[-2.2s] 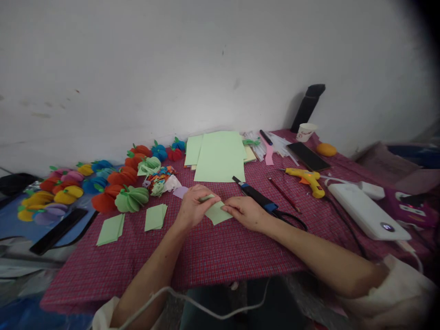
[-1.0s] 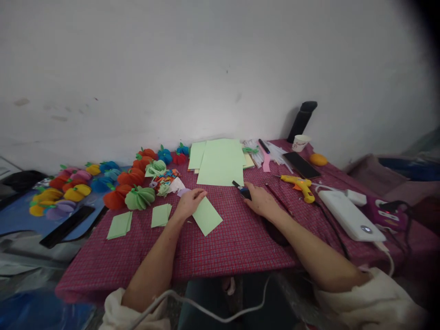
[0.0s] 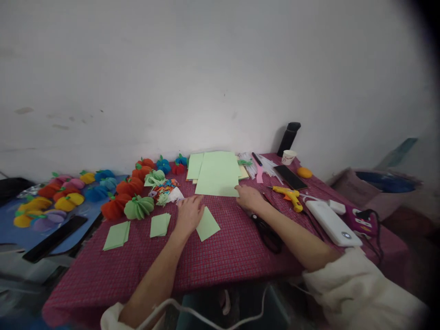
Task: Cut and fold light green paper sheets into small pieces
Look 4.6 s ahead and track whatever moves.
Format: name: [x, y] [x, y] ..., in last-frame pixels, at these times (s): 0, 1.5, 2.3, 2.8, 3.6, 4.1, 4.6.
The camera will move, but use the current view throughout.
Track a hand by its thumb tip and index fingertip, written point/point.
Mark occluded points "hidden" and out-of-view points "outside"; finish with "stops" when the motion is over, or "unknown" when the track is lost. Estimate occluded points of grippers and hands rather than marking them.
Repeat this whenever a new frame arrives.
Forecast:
large light green paper sheet: [218, 173] [217, 174] [233, 232] [224, 227] [224, 226] [228, 224] [223, 224]
left hand: [204, 208]/[205, 198] [217, 239]/[224, 231] [198, 246]/[212, 241] [201, 253]/[205, 251] [197, 230]/[196, 225] [228, 224]/[229, 211] [238, 237]/[238, 223]
right hand: [240, 197]/[238, 191] [235, 185]/[237, 180] [269, 230]/[259, 228] [265, 251]/[251, 238] [250, 226]/[246, 214] [248, 222]/[244, 207] [247, 223]/[245, 211]

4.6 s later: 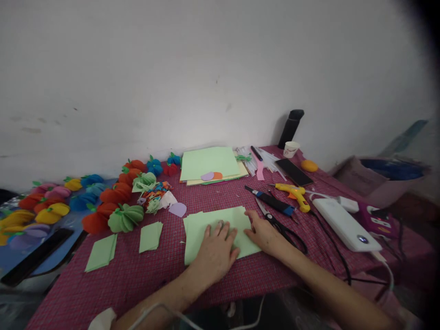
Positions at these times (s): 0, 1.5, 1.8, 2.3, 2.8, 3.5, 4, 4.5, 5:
large light green paper sheet: [221, 233] [217, 234] [216, 234] [216, 235] [216, 236] [220, 235] [226, 234] [225, 235] [214, 208]
left hand: [238, 249]/[238, 231] [244, 276]/[230, 237] [236, 306]/[220, 250] [238, 292]/[220, 257] [259, 318]/[238, 254] [210, 324]/[202, 274] [221, 241]/[218, 240] [223, 231]/[222, 230] [192, 196]/[183, 186]
right hand: [248, 230]/[245, 214] [239, 239]/[235, 227] [238, 241]/[235, 227] [238, 246]/[235, 226] [240, 249]/[236, 227] [258, 244]/[252, 228] [238, 208]/[238, 201] [237, 214]/[239, 211] [237, 194]/[237, 194]

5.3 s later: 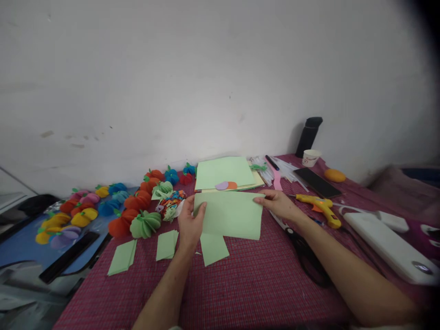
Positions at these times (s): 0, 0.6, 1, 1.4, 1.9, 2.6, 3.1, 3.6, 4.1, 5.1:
large light green paper sheet: [230, 214] [230, 217] [230, 215] [231, 216] [234, 219] [235, 223] [232, 218] [235, 220] [241, 235] [242, 238]
left hand: [205, 204]/[199, 197] [202, 205]/[195, 196] [201, 204]/[195, 195] [201, 205]/[195, 194] [201, 204]/[194, 195] [205, 206]/[205, 202] [203, 206]/[202, 204] [207, 207]/[207, 206] [234, 221]/[232, 215] [229, 218]/[232, 220]
right hand: [256, 200]/[254, 202] [257, 201]/[254, 207] [257, 200]/[255, 207] [257, 199]/[255, 206] [260, 196]/[255, 203] [259, 202]/[256, 206] [258, 201]/[257, 204] [260, 200]/[261, 206] [242, 212]/[237, 206] [240, 218]/[236, 214]

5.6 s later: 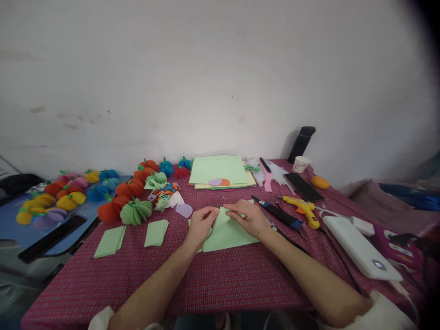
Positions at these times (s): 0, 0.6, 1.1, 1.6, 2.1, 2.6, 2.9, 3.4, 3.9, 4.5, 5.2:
large light green paper sheet: [229, 231] [230, 230] [231, 230] [240, 223] [232, 242] [236, 246] stops
left hand: [219, 210]/[221, 214] [223, 214]/[223, 214] [220, 211]/[221, 212] [219, 214]/[220, 213] [207, 204]/[204, 195] [249, 231]/[247, 214] [249, 232]/[242, 215] [243, 239]/[230, 218] [242, 239]/[229, 218] [250, 234]/[246, 215] [231, 226]/[218, 211]
right hand: [229, 214]/[223, 208] [229, 214]/[223, 208] [228, 209]/[224, 210] [224, 191]/[226, 195] [239, 196]/[243, 205] [248, 213]/[249, 215] stops

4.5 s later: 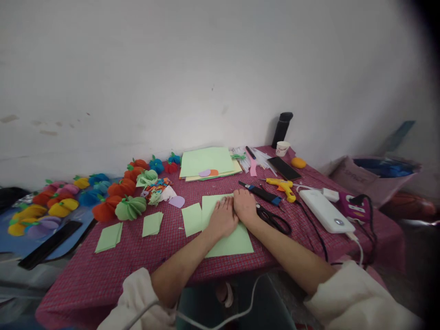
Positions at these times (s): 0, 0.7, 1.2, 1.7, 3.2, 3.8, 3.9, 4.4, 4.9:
left hand: [237, 213]/[233, 198] [221, 209]/[208, 198] [232, 210]/[232, 193] [232, 207]/[224, 195] [231, 226]/[233, 211] [211, 260]/[216, 236] [205, 246]/[210, 225] [228, 231]/[219, 210] [212, 253]/[206, 227]

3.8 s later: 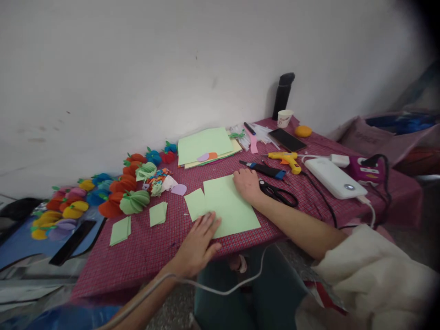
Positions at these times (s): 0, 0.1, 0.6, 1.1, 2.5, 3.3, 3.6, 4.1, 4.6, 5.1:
left hand: [217, 240]/[220, 217] [210, 228]/[212, 208] [231, 211]/[220, 192] [218, 233]/[210, 210] [228, 262]/[220, 218] [228, 259]/[222, 216] unknown
right hand: [236, 175]/[237, 176] [237, 175]/[237, 176] [237, 175]/[236, 176] [237, 175]/[236, 176] [215, 215]/[209, 209] [203, 204]/[200, 190] [201, 201]/[199, 183] [225, 197]/[228, 178] [229, 186]/[232, 173] [225, 192]/[219, 186]

